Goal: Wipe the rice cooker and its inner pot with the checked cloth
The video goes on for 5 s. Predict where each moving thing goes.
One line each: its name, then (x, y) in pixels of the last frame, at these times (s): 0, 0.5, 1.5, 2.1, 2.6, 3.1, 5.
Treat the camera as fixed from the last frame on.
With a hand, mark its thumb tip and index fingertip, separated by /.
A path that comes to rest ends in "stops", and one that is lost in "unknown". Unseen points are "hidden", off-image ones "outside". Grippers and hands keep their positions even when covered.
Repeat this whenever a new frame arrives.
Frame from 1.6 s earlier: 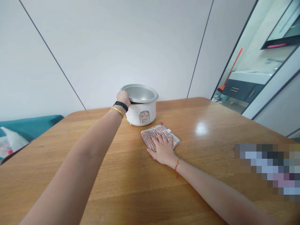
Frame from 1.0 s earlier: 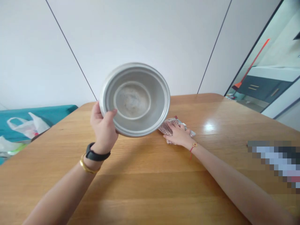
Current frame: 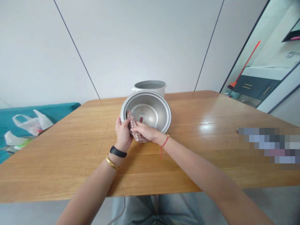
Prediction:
metal inner pot: (147, 113) (151, 116) (150, 116) (147, 115) (155, 117) (155, 120) (168, 117)
checked cloth: (135, 128) (156, 130) (150, 129) (148, 115) (138, 112) (158, 93) (207, 134)
left hand: (131, 120)/(127, 115) (133, 116)/(130, 113) (137, 125)/(134, 121) (133, 124)/(131, 118) (133, 118)/(134, 115) (140, 124)/(138, 118) (139, 126)/(142, 119)
right hand: (127, 133)/(128, 129) (156, 144)/(145, 132) (147, 137)/(148, 137) (151, 121)/(149, 117) (134, 121)/(131, 113) (161, 103)/(159, 91) (183, 149)/(198, 127)

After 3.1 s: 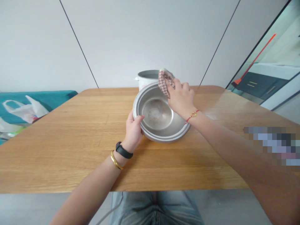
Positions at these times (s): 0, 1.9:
metal inner pot: (162, 112) (176, 111)
checked cloth: (165, 82) (231, 132)
right hand: (168, 95)/(167, 81) (197, 146)/(218, 123)

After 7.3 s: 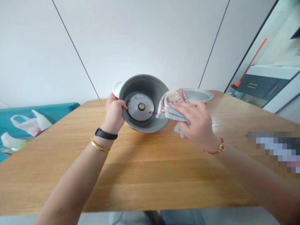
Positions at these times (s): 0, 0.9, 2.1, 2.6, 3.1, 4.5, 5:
white rice cooker: (143, 103) (157, 110) (155, 109) (165, 111) (159, 112) (154, 113) (156, 115)
checked cloth: (174, 106) hidden (181, 107) (144, 114) (150, 102) (179, 104) (193, 103)
left hand: (127, 104)/(124, 93) (133, 115)/(132, 95) (137, 112)/(135, 89) (142, 115)/(139, 93) (140, 114)/(135, 92) (140, 107)/(134, 109) (141, 119)/(137, 111)

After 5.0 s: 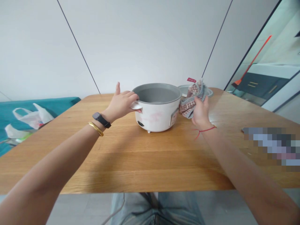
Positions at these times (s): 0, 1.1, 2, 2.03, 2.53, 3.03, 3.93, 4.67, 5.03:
white rice cooker: (157, 108) (154, 112) (149, 82) (149, 83) (138, 100) (142, 97) (160, 115) (156, 101) (153, 105)
checked cloth: (193, 99) (156, 82) (173, 110) (169, 106) (167, 93) (181, 106) (169, 76) (191, 99) (178, 102)
left hand: (142, 112)/(139, 104) (139, 105)/(134, 106) (135, 105)/(132, 99) (136, 105)/(133, 100) (130, 115)/(125, 109) (126, 116)/(122, 109) (128, 125)/(124, 119) (126, 93)/(124, 91) (126, 91)/(131, 98)
right hand: (193, 98)/(194, 92) (154, 83)/(151, 80) (151, 118)/(151, 106) (147, 120)/(152, 104) (169, 103)/(167, 86) (178, 127)/(177, 105) (149, 74)/(151, 81) (186, 88)/(184, 86) (176, 91)/(175, 91)

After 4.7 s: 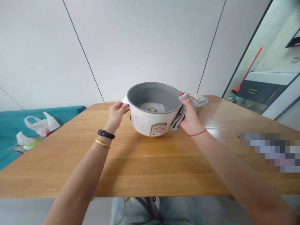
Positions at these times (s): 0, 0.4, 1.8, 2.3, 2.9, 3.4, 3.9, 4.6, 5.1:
white rice cooker: (154, 109) (152, 113) (151, 116) (151, 116) (151, 116) (151, 116) (164, 107) (196, 98) (196, 98)
metal inner pot: (200, 103) (200, 103) (186, 67) (169, 83) (151, 99) (151, 99) (165, 93) (196, 86) (198, 86)
checked cloth: (185, 108) (175, 110) (191, 134) (191, 134) (191, 134) (191, 134) (191, 134) (191, 134) (196, 129)
left hand: (128, 103)/(127, 101) (128, 101)/(132, 107) (130, 126)/(130, 123) (131, 128)/(130, 125) (136, 130)/(130, 123) (145, 130)/(127, 114) (161, 120)/(150, 104) (126, 146)/(125, 136) (126, 146)/(124, 136)
right hand: (180, 98)/(179, 96) (173, 100)/(173, 100) (212, 68)/(199, 70) unknown

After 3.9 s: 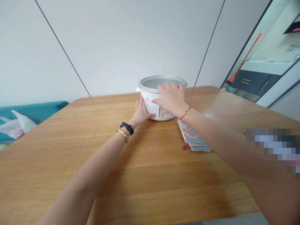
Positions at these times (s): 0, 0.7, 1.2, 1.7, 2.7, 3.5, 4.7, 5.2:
white rice cooker: (160, 101) (196, 89) stops
metal inner pot: (162, 83) (198, 74) (202, 73) stops
checked cloth: (193, 135) (193, 135) (200, 130) (205, 123) (211, 115) stops
left hand: (156, 117)/(143, 97) (114, 151)/(113, 138) (114, 150)/(113, 137) (121, 140)/(117, 136) (117, 135)/(111, 132) (117, 127)/(114, 129) (118, 129)/(116, 131) (119, 129)/(116, 131)
right hand: (153, 100)/(158, 87) (197, 88)/(205, 81) (180, 132)/(182, 124) unknown

